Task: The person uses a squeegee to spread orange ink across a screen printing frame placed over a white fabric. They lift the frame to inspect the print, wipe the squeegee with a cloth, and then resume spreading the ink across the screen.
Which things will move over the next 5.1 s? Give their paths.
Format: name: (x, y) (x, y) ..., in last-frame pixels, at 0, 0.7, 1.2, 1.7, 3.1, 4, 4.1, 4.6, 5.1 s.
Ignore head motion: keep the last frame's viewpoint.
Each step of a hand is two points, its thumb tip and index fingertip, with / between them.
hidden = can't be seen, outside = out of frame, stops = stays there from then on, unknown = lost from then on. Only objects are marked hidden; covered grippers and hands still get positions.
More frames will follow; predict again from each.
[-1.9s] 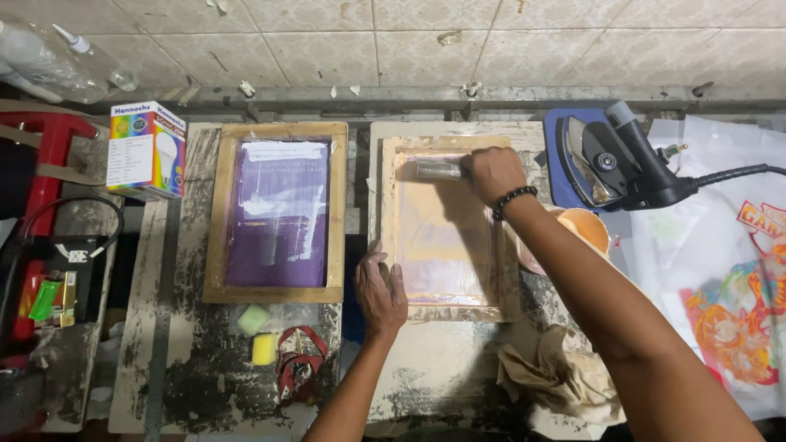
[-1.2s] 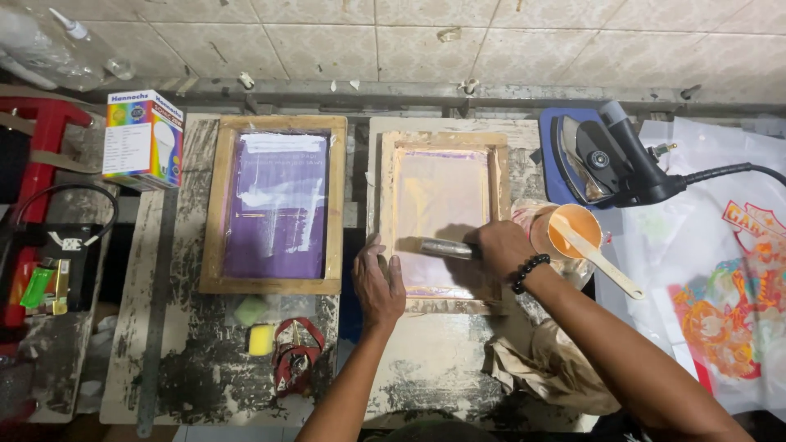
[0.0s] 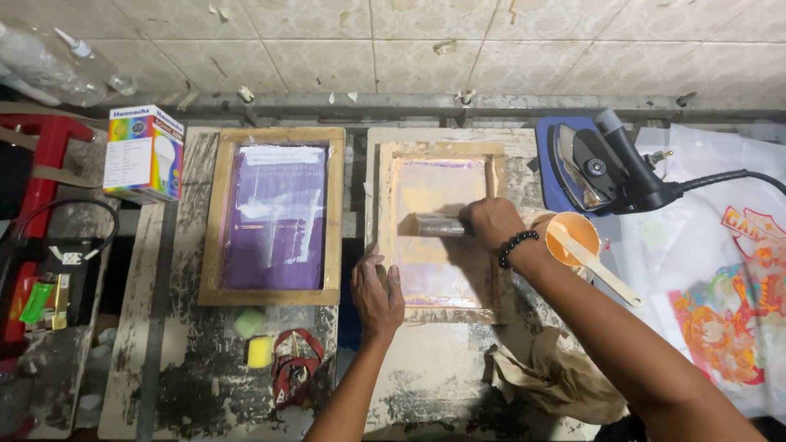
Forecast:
small ink-stained squeegee: (445, 226) (431, 219) (428, 184) (431, 268) (449, 263) (425, 183) (426, 200) (443, 248) (445, 239)
right hand: (475, 223)/(476, 228) (455, 227)/(451, 225) (457, 192)/(457, 197) (453, 264)/(451, 261) (474, 270)/(475, 268) (453, 190)/(449, 187) (450, 208)/(448, 205) (465, 248)/(464, 246) (469, 236)/(468, 236)

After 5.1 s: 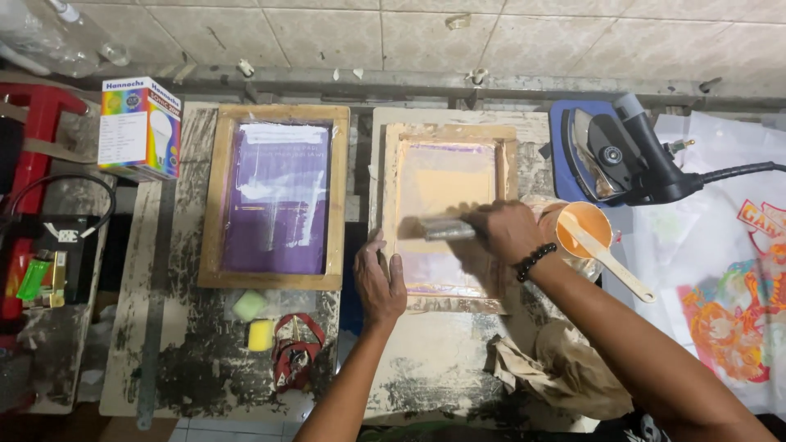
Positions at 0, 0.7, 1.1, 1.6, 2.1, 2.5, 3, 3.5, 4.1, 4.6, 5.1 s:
small ink-stained squeegee: (451, 228) (450, 248) (438, 183) (447, 167) (432, 227) (445, 194) (450, 181) (448, 219) (469, 213) (439, 161) (427, 235)
right hand: (475, 226)/(475, 227) (478, 254)/(477, 254) (465, 194)/(461, 191) (475, 179)/(473, 179) (459, 233)/(461, 231) (468, 202)/(460, 199) (475, 186)/(477, 190) (478, 224)/(479, 223) (485, 253)/(491, 241) (467, 178)/(467, 171) (455, 234)/(455, 233)

